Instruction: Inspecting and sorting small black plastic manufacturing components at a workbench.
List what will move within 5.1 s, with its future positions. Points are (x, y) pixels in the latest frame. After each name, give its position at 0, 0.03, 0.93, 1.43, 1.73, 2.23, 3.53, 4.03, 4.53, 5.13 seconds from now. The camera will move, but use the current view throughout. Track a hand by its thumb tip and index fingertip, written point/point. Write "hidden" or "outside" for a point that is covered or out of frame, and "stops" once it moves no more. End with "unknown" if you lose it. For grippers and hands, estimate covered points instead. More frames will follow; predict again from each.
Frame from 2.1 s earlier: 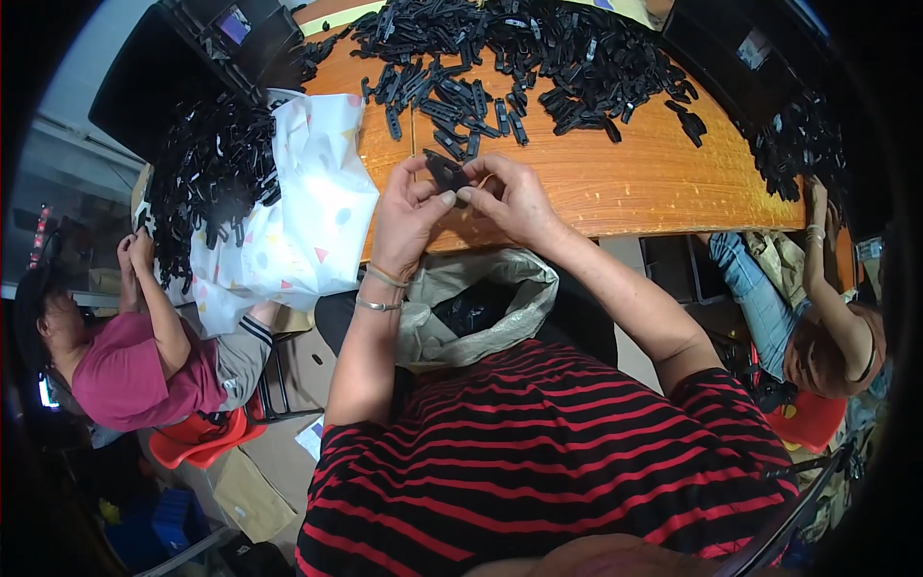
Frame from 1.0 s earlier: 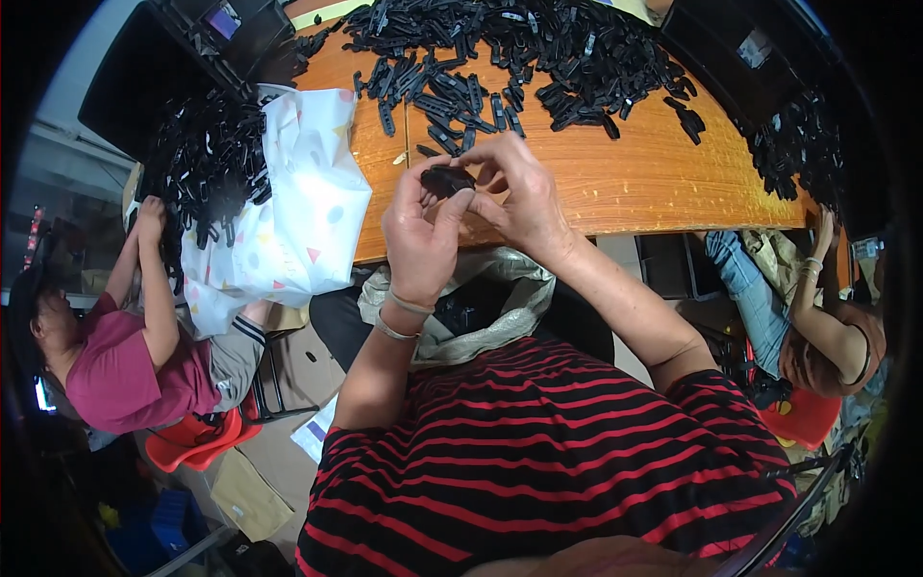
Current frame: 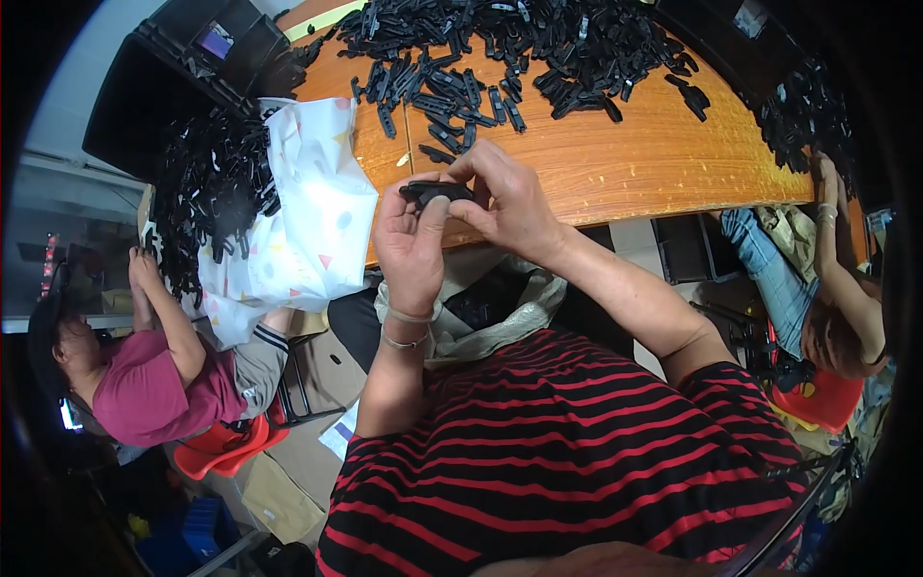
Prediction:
black plastic clip lever with metal spring: (437, 154) (437, 154) (437, 154) (444, 161) (439, 157) (441, 181) (455, 184) (462, 190) hidden hidden
black plastic clip half: hidden hidden (547, 79) (528, 151) (527, 152) (469, 163) (466, 174) (464, 186) hidden hidden
black plastic clip half: hidden hidden hidden (584, 108) (584, 108) (584, 108) (584, 108) (584, 108) (580, 110) (503, 159)
left hand: (443, 199)/(432, 175) (442, 199)/(430, 175) (456, 244)/(457, 228) (435, 169)/(431, 158) (437, 168)/(432, 152) (466, 183)/(460, 163) (460, 190)/(444, 153) (454, 203)/(446, 176) (459, 188)/(459, 177) (436, 160)/(433, 148)
right hand: (450, 203)/(454, 170) (449, 203)/(454, 169) (540, 113)/(542, 106) (538, 154)/(531, 138) (537, 156)/(531, 142) (479, 165)/(476, 143) (468, 193)/(481, 168) (480, 197)/(485, 178) (588, 114)/(582, 103) (512, 163)/(516, 150)

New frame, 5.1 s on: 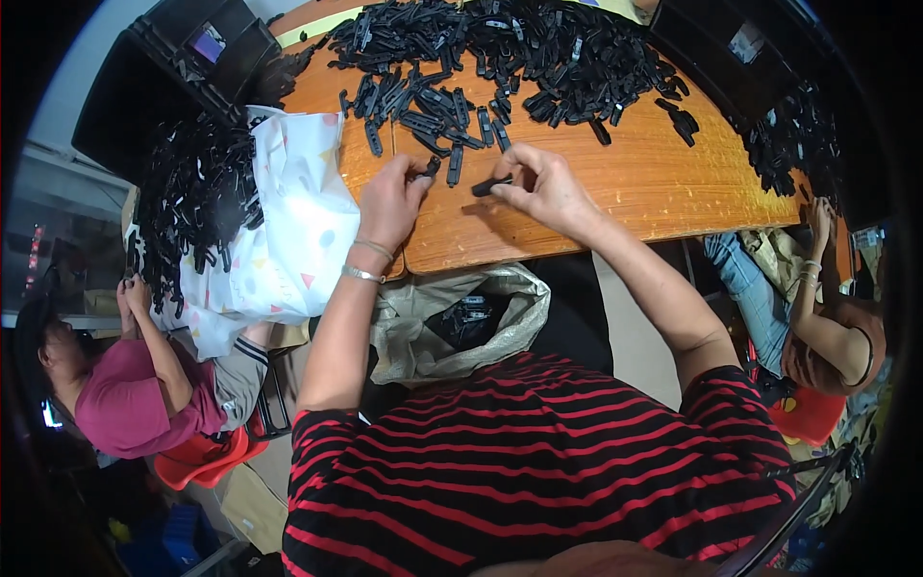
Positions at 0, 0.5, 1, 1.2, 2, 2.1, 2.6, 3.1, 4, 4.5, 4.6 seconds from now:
black plastic clip lever with metal spring: (430, 169) (431, 202) (440, 199) (438, 204) (438, 206) (437, 203) (445, 244) hidden hidden hidden hidden
black plastic clip half: (490, 185) (452, 197) (446, 194) (444, 199) (442, 202) (442, 199) (453, 241) hidden hidden hidden hidden
black plastic clip lever with metal spring: (454, 164) (454, 164) (454, 164) (454, 164) (454, 164) (454, 164) (454, 164) (454, 164) (451, 183) (437, 192) (439, 195)
black plastic clip half: hidden hidden hidden hidden hidden hidden hidden (551, 113) (487, 170) (459, 181) (460, 183)
left hand: (422, 180)/(419, 168) (447, 206)/(444, 179) (446, 208)/(439, 178) (447, 214)/(443, 182) (441, 214)/(428, 177) (442, 212)/(423, 173) (441, 248)/(439, 222) (452, 233)/(446, 226) (438, 192)/(432, 180) (450, 191)/(444, 174) (450, 191)/(445, 174)
right hand: (498, 187)/(502, 175) (460, 198)/(447, 180) (461, 205)/(457, 179) (461, 201)/(458, 178) (451, 214)/(455, 185) (452, 210)/(457, 182) (457, 258)/(466, 234) (564, 121)/(553, 106) (489, 188)/(487, 156) (471, 191)/(454, 164) (471, 191)/(456, 164)

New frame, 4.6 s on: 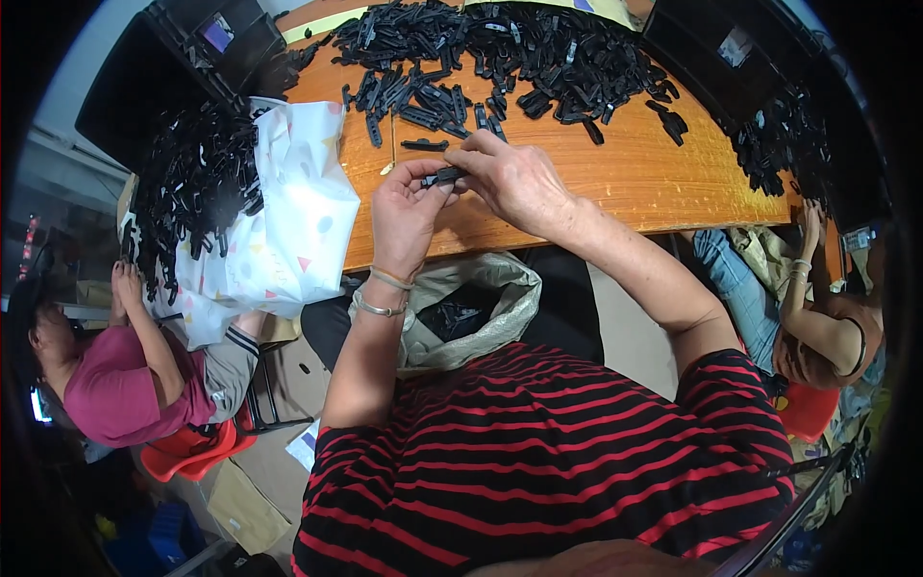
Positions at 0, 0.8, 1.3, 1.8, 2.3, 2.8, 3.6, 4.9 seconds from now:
black plastic clip lever with metal spring: (438, 177) (456, 183) (452, 183) (454, 178) (452, 216) hidden hidden hidden
black plastic clip half: (457, 172) (465, 175) (460, 175) (464, 172) (459, 216) hidden hidden hidden
black plastic clip lever with metal spring: (424, 144) (424, 144) (424, 144) (424, 144) (424, 144) (424, 144) (447, 168) (434, 179)
black plastic clip half: (593, 131) (593, 131) (593, 131) (593, 131) (593, 131) (593, 129) (533, 166) (453, 175)
left hand: (448, 179)/(443, 163) (457, 188)/(444, 164) (453, 186)/(434, 158) (453, 185)/(434, 154) (454, 220)/(450, 204) (445, 258)/(445, 254) (433, 176)/(429, 168) (442, 182)/(412, 154)
right hand: (467, 180)/(454, 153) (461, 204)/(461, 164) (457, 198)/(461, 163) (463, 188)/(468, 160) (469, 230)/(469, 201) (588, 135)/(592, 126) (539, 176)/(530, 157) (461, 178)/(457, 161)

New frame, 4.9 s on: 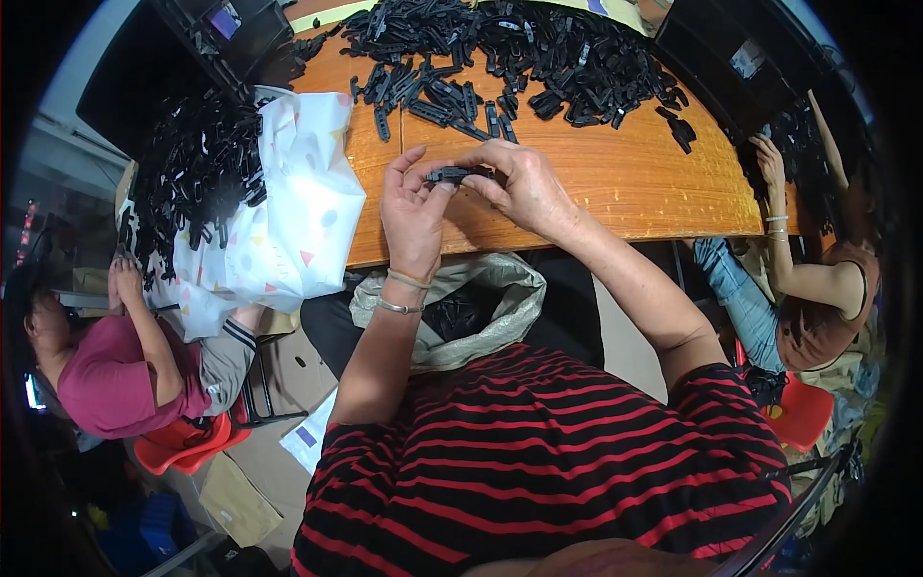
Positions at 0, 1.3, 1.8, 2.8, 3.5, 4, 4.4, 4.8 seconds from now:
black plastic clip lever with metal spring: (470, 130) (470, 130) (470, 130) (452, 157) (464, 171) (457, 183) stops
black plastic clip half: hidden hidden hidden (485, 144) (480, 205) (482, 183) (479, 183) (475, 184)
left hand: (452, 179)/(423, 149) (447, 254)/(441, 234) (456, 157)/(461, 142) (453, 153)/(457, 144) (483, 213)/(482, 188) (472, 194)/(465, 163) (468, 190)/(462, 164) (465, 192)/(456, 163)
right hand: (472, 176)/(468, 159) (466, 279)/(466, 249) (500, 111)/(507, 103) (484, 151)/(489, 129) (473, 180)/(471, 161) (483, 188)/(489, 173) stops

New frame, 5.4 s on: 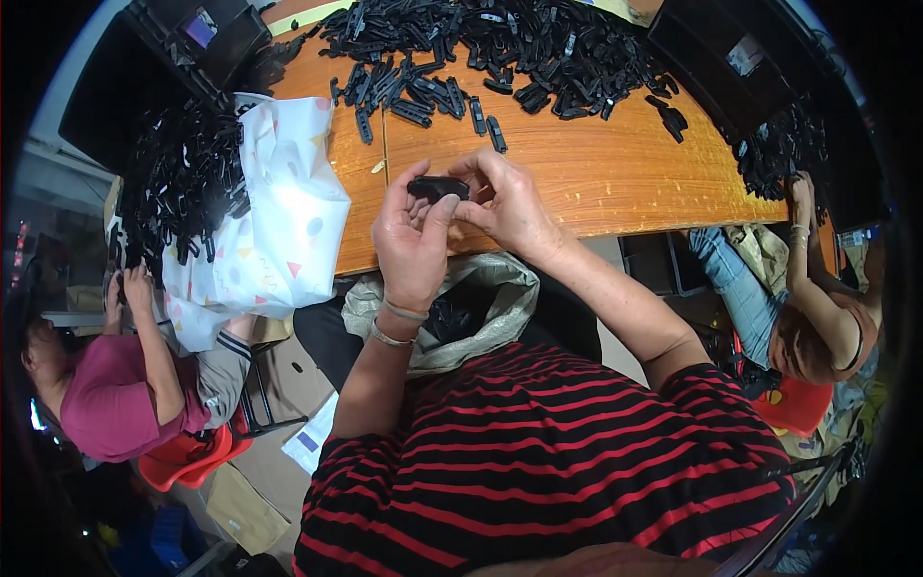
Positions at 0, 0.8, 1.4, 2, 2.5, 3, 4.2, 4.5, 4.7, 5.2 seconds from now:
black plastic clip lever with metal spring: hidden hidden hidden hidden hidden hidden (488, 151) (481, 161) (469, 170) (445, 175)
black plastic clip half: hidden hidden hidden hidden hidden hidden (505, 160) (510, 168) (513, 166) (480, 169)
left hand: (452, 199)/(429, 164) (446, 202)/(436, 172) (444, 201)/(434, 172) (447, 209)/(437, 182) (452, 236)/(456, 249) (448, 309)/(441, 295) (474, 147)/(484, 134) (466, 168)/(467, 155) (460, 179)/(458, 162) (467, 185)/(460, 165)
right hand: (455, 208)/(456, 172) (466, 200)/(462, 174) (463, 202)/(454, 179) (446, 222)/(456, 189) (497, 204)/(508, 194) (655, 90)/(670, 83) (520, 143)/(517, 129) (517, 170)/(514, 157) (509, 171)/(510, 155) (476, 181)/(489, 159)

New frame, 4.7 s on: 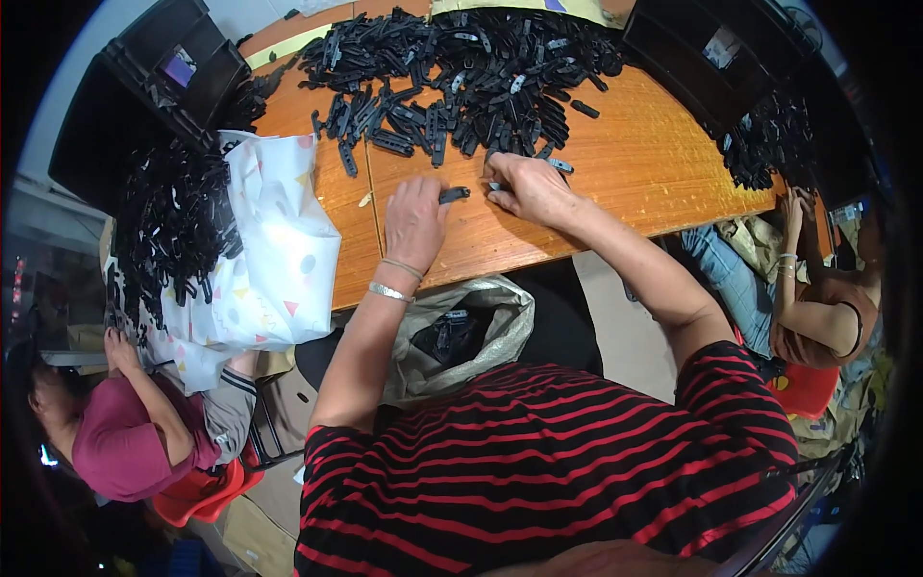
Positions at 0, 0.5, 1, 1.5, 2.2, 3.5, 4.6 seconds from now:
black plastic clip lever with metal spring: (453, 195) (429, 204) (430, 212) (442, 229) (457, 320) hidden hidden
black plastic clip half: (496, 186) (463, 195) (451, 206) (452, 223) (463, 323) hidden hidden
black plastic clip lever with metal spring: (391, 143) (391, 143) (391, 143) (391, 143) (391, 143) (433, 232) (421, 225)
black plastic clip half: hidden (560, 187) (560, 187) (560, 187) (557, 181) (445, 205) (430, 223)
left hand: (445, 204)/(441, 189) (451, 212)/(443, 192) (446, 216)/(440, 194) (447, 234)/(435, 204) (455, 330)/(452, 319) (426, 200)/(440, 206) (437, 226)/(414, 192)
right hand: (493, 192)/(492, 176) (460, 207)/(471, 184) (453, 215)/(451, 195) (447, 239)/(455, 206) (552, 191)/(564, 173) (455, 208)/(454, 186) (448, 232)/(438, 204)

